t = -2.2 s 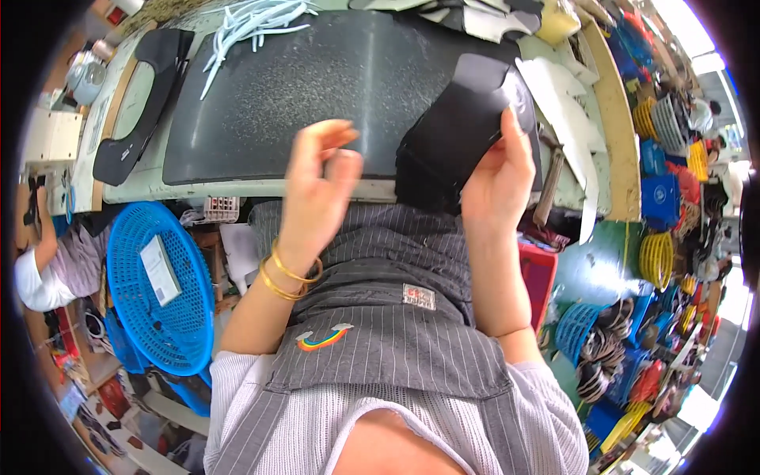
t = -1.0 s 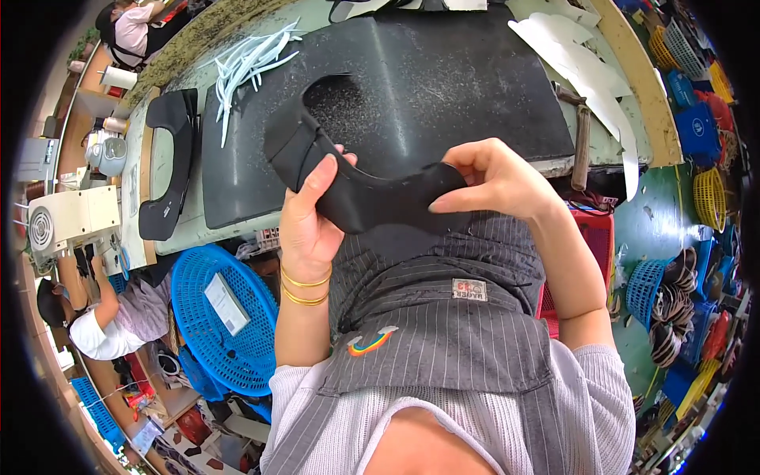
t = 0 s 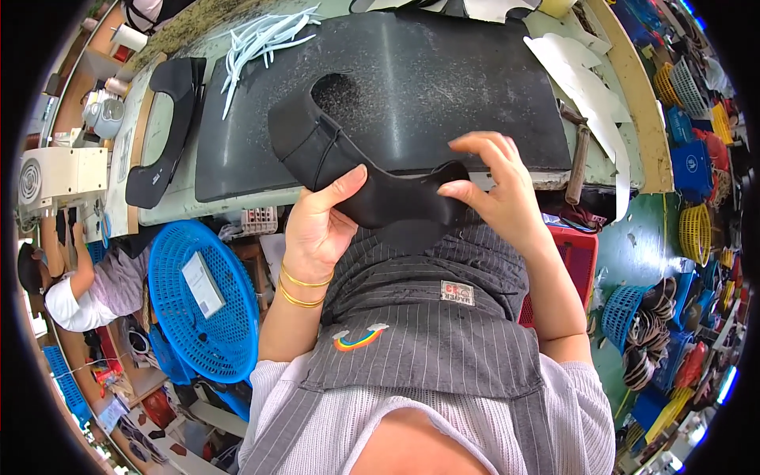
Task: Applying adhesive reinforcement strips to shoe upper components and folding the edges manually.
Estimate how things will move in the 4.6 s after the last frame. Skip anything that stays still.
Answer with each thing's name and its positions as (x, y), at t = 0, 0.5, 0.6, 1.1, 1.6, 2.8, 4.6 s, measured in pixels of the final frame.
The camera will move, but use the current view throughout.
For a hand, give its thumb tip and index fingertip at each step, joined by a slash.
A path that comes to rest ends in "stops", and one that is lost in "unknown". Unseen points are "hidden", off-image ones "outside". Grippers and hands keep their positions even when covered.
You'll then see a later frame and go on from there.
black shoe upper: (362, 190) (342, 144) (342, 132) (369, 142) (135, 104) (169, 139) (169, 139)
black shoe upper with cream backing: hidden hidden hidden hidden hidden outside (403, 121)
left hand: (357, 173)/(356, 153) (341, 171)/(345, 151) (341, 170)/(343, 149) (336, 190)/(343, 170) (159, 139)/(152, 161) (416, 15)/outside (541, 123)/(546, 101)
right hand: (438, 176)/(456, 160) (391, 202)/(416, 188) (396, 214)/(420, 198) (432, 124)/(433, 108) (460, 70)/(434, 94) (480, 11)/outside (549, 155)/(561, 119)

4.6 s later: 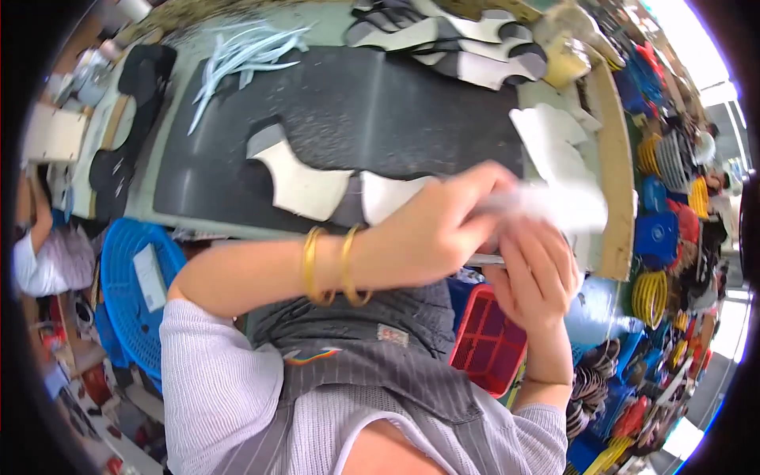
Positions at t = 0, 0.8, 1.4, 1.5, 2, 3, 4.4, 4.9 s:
black shoe upper with cream backing: (356, 198) (347, 203) (353, 196) (353, 196) (353, 196) (361, 210) (364, 218) (335, 222)
white notched reinforcement piece: (546, 204) (399, 148) (427, 142) (404, 158) (357, 196) (365, 204) (375, 224) (364, 227)
left hand: (497, 231)/(512, 203) (314, 187)/(309, 180) (278, 320)/(274, 318) (264, 293)/(262, 281) (311, 193)/(313, 169) (335, 238)/(365, 179) (332, 238)/(352, 210) (339, 214)/(338, 180)
right hand: (498, 255)/(521, 227) (419, 174)/(410, 156) (443, 177)/(431, 150) (436, 183)/(432, 156) (384, 194)/(385, 166) (380, 222)/(379, 182) (408, 246)/(384, 214) (307, 49)/(307, 46)

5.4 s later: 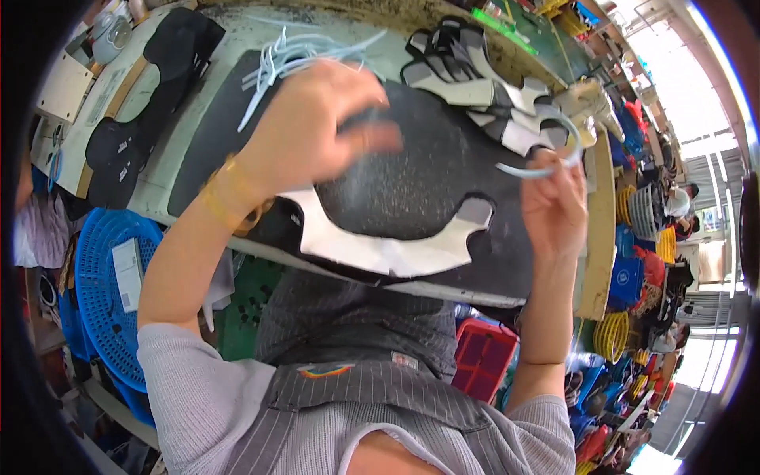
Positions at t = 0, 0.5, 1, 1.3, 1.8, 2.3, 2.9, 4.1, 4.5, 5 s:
black shoe upper with cream backing: (392, 256) (378, 286) (362, 288) (359, 285) (378, 287) (404, 285) (398, 275) (408, 267) (458, 251) (401, 253)
white notched reinforcement piece: (392, 256) (392, 256) (392, 256) (392, 256) (392, 256) (392, 256) (392, 256) (431, 263) (468, 278) (392, 259)
light blue foam strip: (570, 157) (415, 290) (381, 294) (384, 295) (398, 268) (395, 262) (395, 255) (402, 242) (451, 218) (377, 235)
left hand: (360, 164)/(372, 116) (364, 310)/(369, 277) (339, 296)/(341, 276) (345, 294)/(341, 264) (366, 331)/(354, 266) (399, 338)/(393, 278) (429, 325)/(424, 270) (395, 306)/(425, 272) (409, 278)/(439, 273) (394, 287)/(406, 268)
right hand: (558, 169)/(558, 150) (381, 267)/(381, 254) (347, 269)/(356, 263) (357, 271)/(363, 263) (404, 275)/(410, 266) (435, 272)/(440, 259) (447, 266)/(454, 261) (480, 230)/(499, 232) (494, 190)/(434, 202) (434, 265)/(428, 249)

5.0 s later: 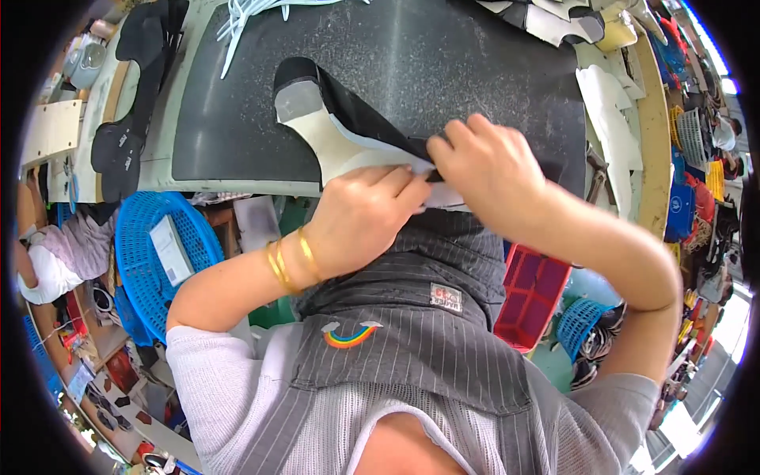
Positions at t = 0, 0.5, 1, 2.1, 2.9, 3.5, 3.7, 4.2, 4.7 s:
black shoe upper with cream backing: (416, 166) (426, 178) (417, 184) (414, 180) (400, 171) (403, 182) (399, 186) stops
left hand: (413, 207)/(423, 183) (382, 175)/(392, 152) (383, 183)/(389, 163) (441, 215)/(453, 181) (473, 164)/(473, 154) (474, 204)/(486, 181) (478, 208)/(489, 185) (475, 212)/(490, 185) (474, 222)/(503, 165)
right hand: (459, 178)/(448, 160) (452, 186)/(446, 153) (451, 200)/(438, 171) (484, 239)/(502, 229) (469, 209)/(485, 168) (509, 162)/(513, 155) (502, 155)/(510, 147) (499, 147)/(515, 143) (518, 139)/(529, 137)

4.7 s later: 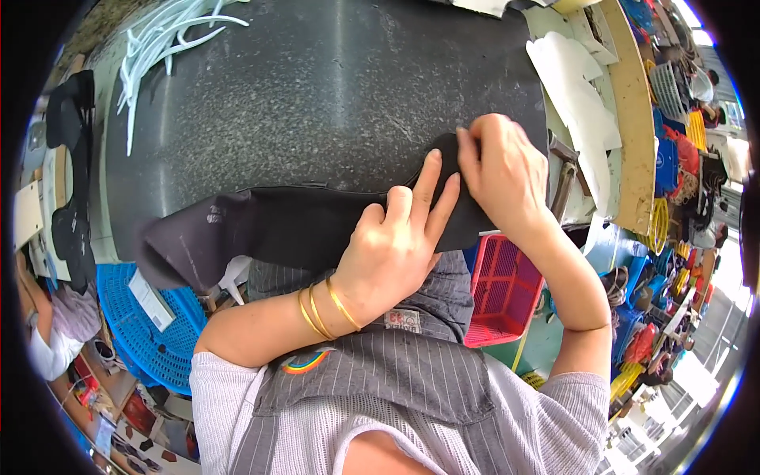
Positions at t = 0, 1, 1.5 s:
black shoe upper with cream backing: (327, 228) (333, 201) (333, 206)
left hand: (421, 243)/(444, 176) (266, 239)/(258, 205) (253, 223)/(252, 195)
right hand: (462, 138)/(475, 135) (294, 233)/(294, 195) (313, 244)/(307, 225)

